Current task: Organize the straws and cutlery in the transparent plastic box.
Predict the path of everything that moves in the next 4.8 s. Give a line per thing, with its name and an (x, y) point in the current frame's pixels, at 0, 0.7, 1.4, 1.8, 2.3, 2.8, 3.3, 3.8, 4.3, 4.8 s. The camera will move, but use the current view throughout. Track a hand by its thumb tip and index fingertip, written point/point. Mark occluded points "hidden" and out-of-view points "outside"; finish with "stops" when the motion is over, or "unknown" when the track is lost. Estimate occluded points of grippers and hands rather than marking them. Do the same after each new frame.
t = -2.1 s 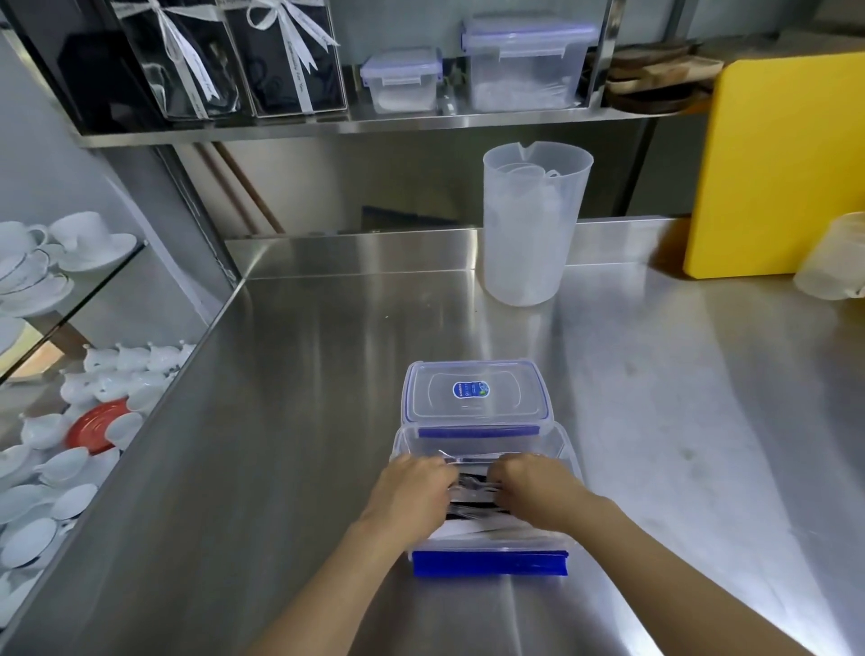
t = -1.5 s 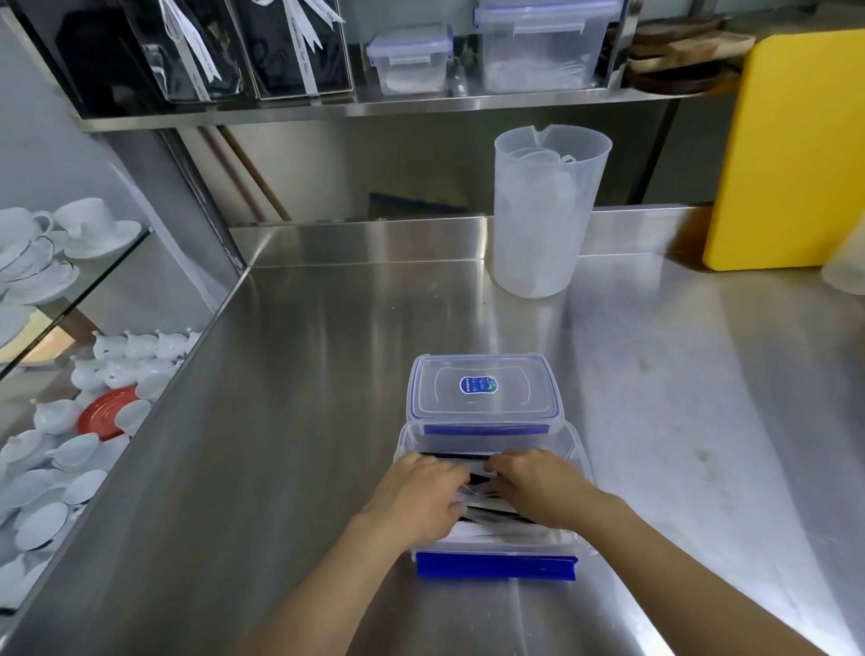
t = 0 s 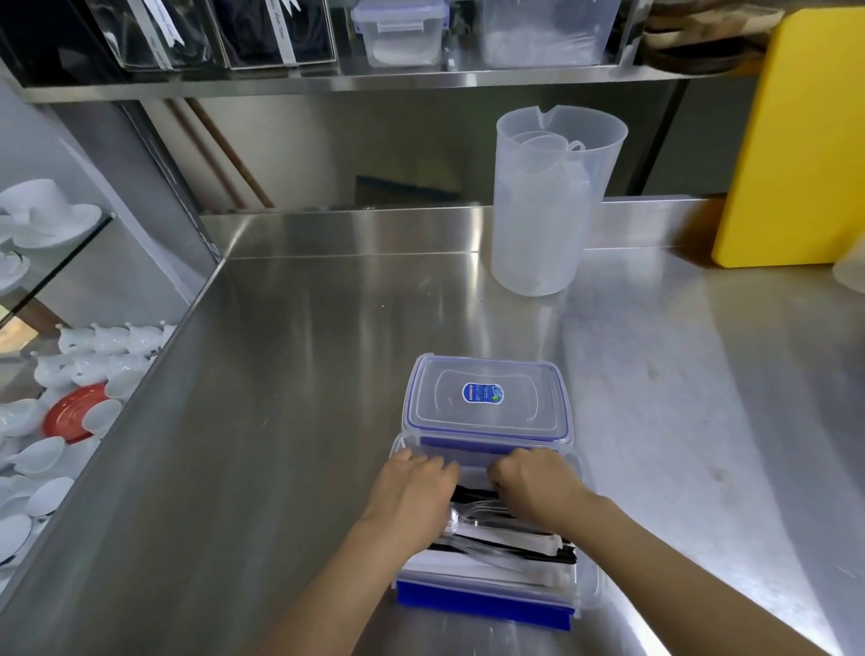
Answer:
bunch of clear plastic forks: (478, 515) (472, 516) (465, 517) (469, 515) (468, 482) (466, 478) (468, 483) (463, 483) (453, 475) (458, 478)
left hand: (426, 482)/(445, 471) (424, 475)/(448, 467) (446, 450)/(455, 447) (457, 474)/(455, 470) (452, 467)/(457, 463) (423, 506)/(431, 509) (414, 513)/(435, 510) (395, 515)/(416, 508) (428, 460)/(448, 455) (417, 497)/(431, 490)
right hand: (505, 474)/(503, 471) (534, 539)/(521, 506) (489, 519)/(483, 503) (492, 495)/(493, 486) (506, 492)/(508, 481) (532, 524)/(517, 504) (527, 523)/(515, 502) (522, 514)/(507, 489) (496, 497)/(479, 481) (500, 473)/(483, 454)

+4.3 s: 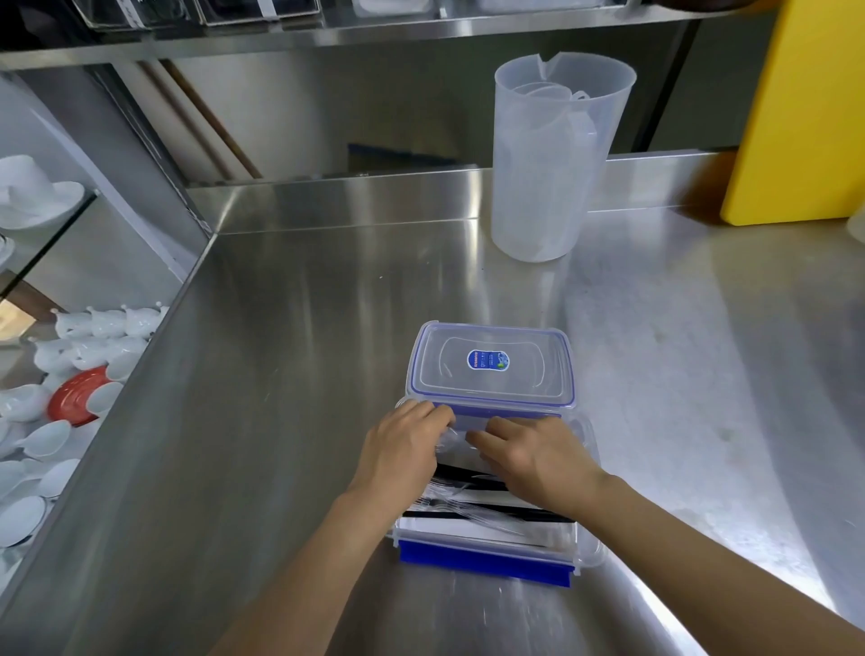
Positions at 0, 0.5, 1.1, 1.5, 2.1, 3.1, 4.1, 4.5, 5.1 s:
left hand: (433, 430)/(453, 424) (424, 466)/(438, 459) (405, 471)/(425, 468) (444, 445)/(447, 448) (450, 430)/(454, 432) (427, 463)/(430, 460) (443, 418)/(445, 427) (440, 422)/(446, 425) (417, 453)/(429, 446)
right hand: (503, 464)/(485, 449) (506, 441)/(489, 422) (523, 485)/(507, 462) (471, 505)/(475, 485) (498, 470)/(489, 476) (517, 472)/(512, 455) (520, 485)/(511, 472) (517, 457)/(506, 460) (502, 456)/(482, 434)

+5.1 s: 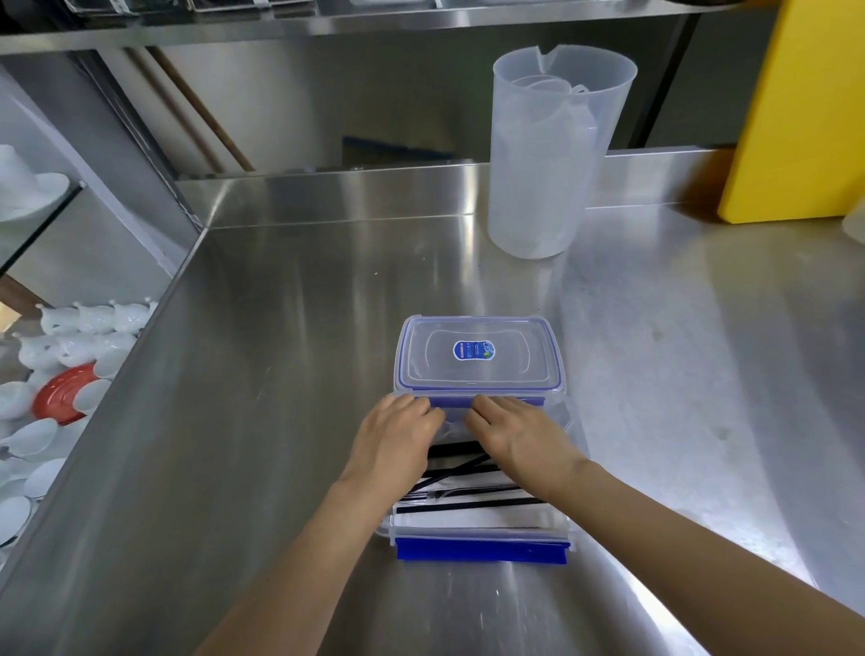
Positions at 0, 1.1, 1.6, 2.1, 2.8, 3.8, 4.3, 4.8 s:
left hand: (414, 453)/(426, 446) (396, 460)/(416, 457) (444, 437)/(442, 442) (458, 480)/(456, 456) (397, 473)/(416, 462) (442, 445)/(437, 448) (456, 470)/(439, 478) (454, 467)/(453, 448)
right hand: (500, 456)/(480, 434) (498, 462)/(484, 446) (467, 471)/(472, 474) (486, 457)/(485, 466) (492, 456)/(481, 441) (498, 475)/(492, 468) (497, 439)/(494, 436) (479, 452)/(476, 443)

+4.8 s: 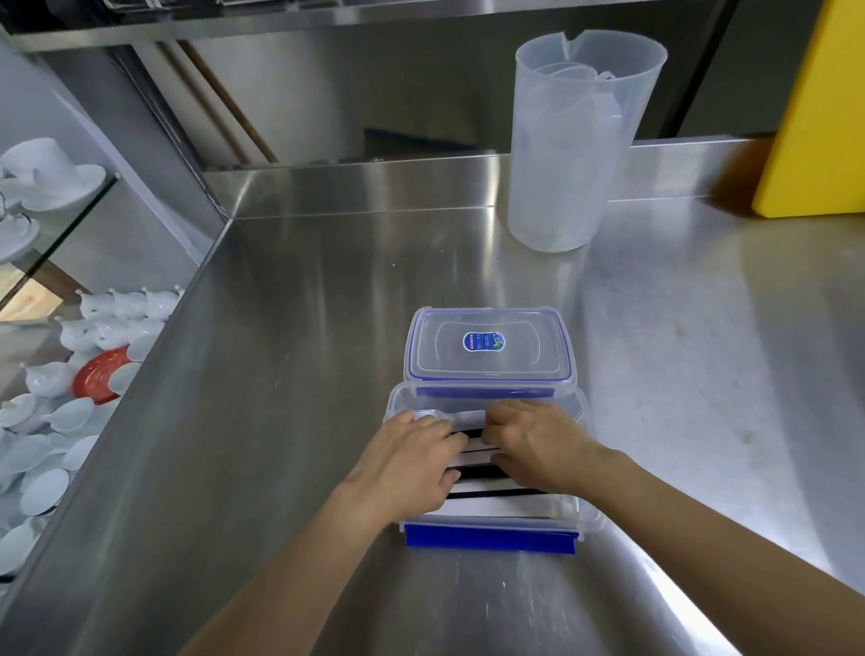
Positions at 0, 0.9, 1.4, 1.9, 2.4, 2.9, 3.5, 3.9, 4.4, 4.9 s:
bunch of black straws: (478, 468) (475, 442) (477, 446) (476, 440) stops
left hand: (464, 458)/(463, 439) (437, 456)/(447, 458) (475, 473)/(449, 460) (467, 471)/(458, 458) (440, 454)/(448, 452) (465, 468)/(455, 451) (475, 478)/(448, 461) (470, 482)/(451, 464) (452, 471)/(463, 480) (450, 492)/(460, 499)
right hand: (490, 444)/(486, 436) (495, 489)/(497, 481) (492, 442)/(480, 434) (484, 437)/(474, 423) (510, 458)/(507, 460) (493, 488)/(490, 462) (502, 495)/(492, 470) (501, 508)/(496, 476) (538, 485)/(530, 490) (530, 507)/(511, 495)

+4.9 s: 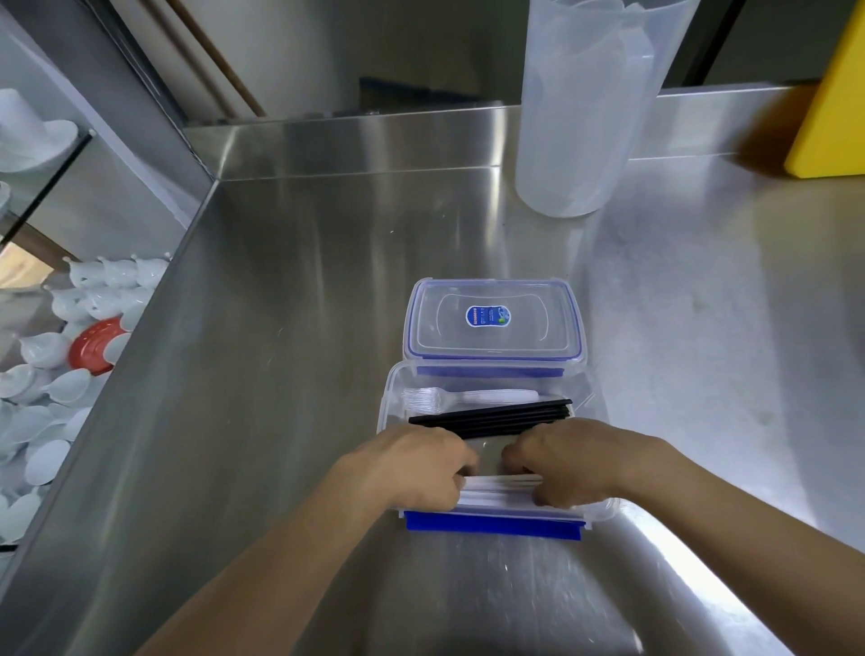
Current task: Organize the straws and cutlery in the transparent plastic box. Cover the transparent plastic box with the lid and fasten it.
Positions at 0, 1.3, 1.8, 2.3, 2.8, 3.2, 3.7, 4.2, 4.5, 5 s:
clear lid with blue seal and label: (493, 321) (493, 321) (493, 321) (493, 321) (493, 321) (493, 321) (493, 310) (504, 322) (510, 402) (494, 418)
bunch of black straws: (489, 419) (492, 423) (490, 430) (489, 436) stops
left hand: (451, 475)/(462, 481) (460, 420)/(462, 412) (460, 429)/(456, 403) (443, 429)/(449, 413) (451, 426)/(454, 411) (395, 280)/(397, 282) (414, 326)/(404, 316) (395, 356)/(392, 320) (406, 435)/(401, 392) (396, 446)/(384, 406)
right hand: (534, 491)/(514, 477) (564, 450)/(550, 428) (543, 421)/(537, 407) (537, 428)/(528, 415) (523, 420)/(527, 406) (587, 301)/(586, 299) (560, 322)/(574, 325) (593, 307)/(615, 327) (600, 392)/(619, 412) (586, 409)/(612, 417)

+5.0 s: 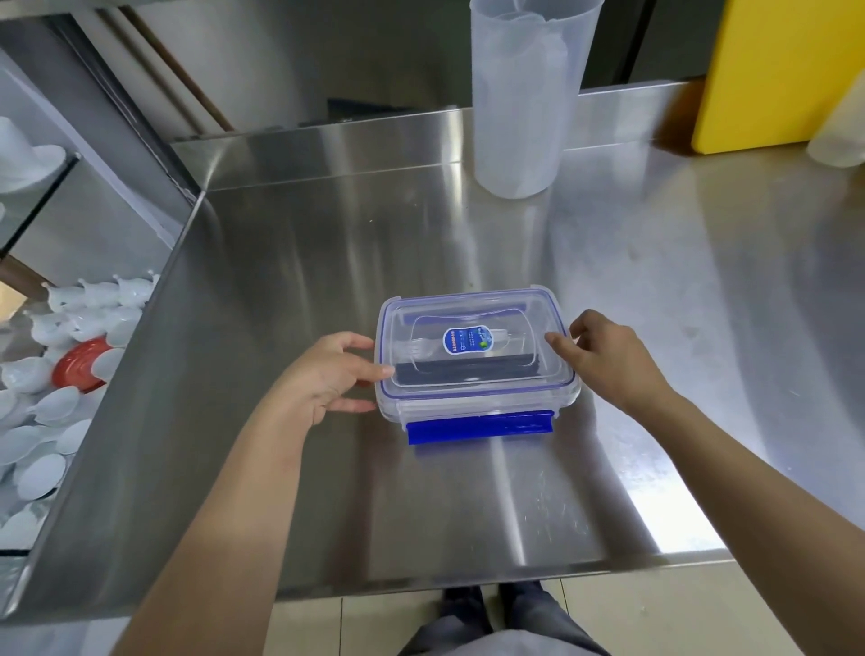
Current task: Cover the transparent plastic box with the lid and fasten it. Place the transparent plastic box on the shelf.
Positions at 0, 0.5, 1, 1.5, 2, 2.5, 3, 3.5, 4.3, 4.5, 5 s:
transparent plastic box with blue clips: (477, 372) (477, 372) (475, 375) (454, 368) (456, 364) (446, 355) (445, 353) (445, 353) (448, 351) (450, 354) (432, 270)
clear lid with blue seal and label: (474, 342) (472, 347) (472, 354) (457, 346) (457, 348) (444, 339) (444, 339) (444, 339) (446, 337) (448, 337) (428, 243)
bunch of clear plastic forks: (457, 345) (457, 345) (457, 343) (458, 333) (463, 335) (466, 331) (466, 326) (465, 326) (468, 325) (471, 327) (456, 247)
bunch of black straws: (468, 369) (468, 369) (466, 370) (450, 358) (450, 358) (451, 357) (451, 357) (452, 358) (453, 356) (453, 357) (434, 273)
bunch of white paper-wrapped straws: (474, 398) (474, 398) (468, 397) (436, 380) (436, 381) (418, 362) (418, 363) (417, 363) (419, 361) (418, 363) (395, 273)
left hand: (395, 374)/(381, 349) (398, 381)/(378, 347) (395, 379)/(379, 362) (388, 349)/(369, 365) (445, 383)/(434, 391) (404, 358)/(410, 371) (398, 364)/(386, 365) (396, 361)/(388, 347) (427, 373)/(377, 346) (453, 420)/(401, 351) (425, 320)/(378, 255)
right hand: (547, 328)/(569, 336) (547, 334)/(565, 343) (543, 346)/(560, 367) (564, 324)/(571, 357) (516, 313)/(517, 328) (488, 356)/(493, 355) (486, 352)/(500, 343) (490, 353)/(489, 315) (481, 364)/(494, 316) (480, 429)/(490, 329) (456, 337)/(472, 243)

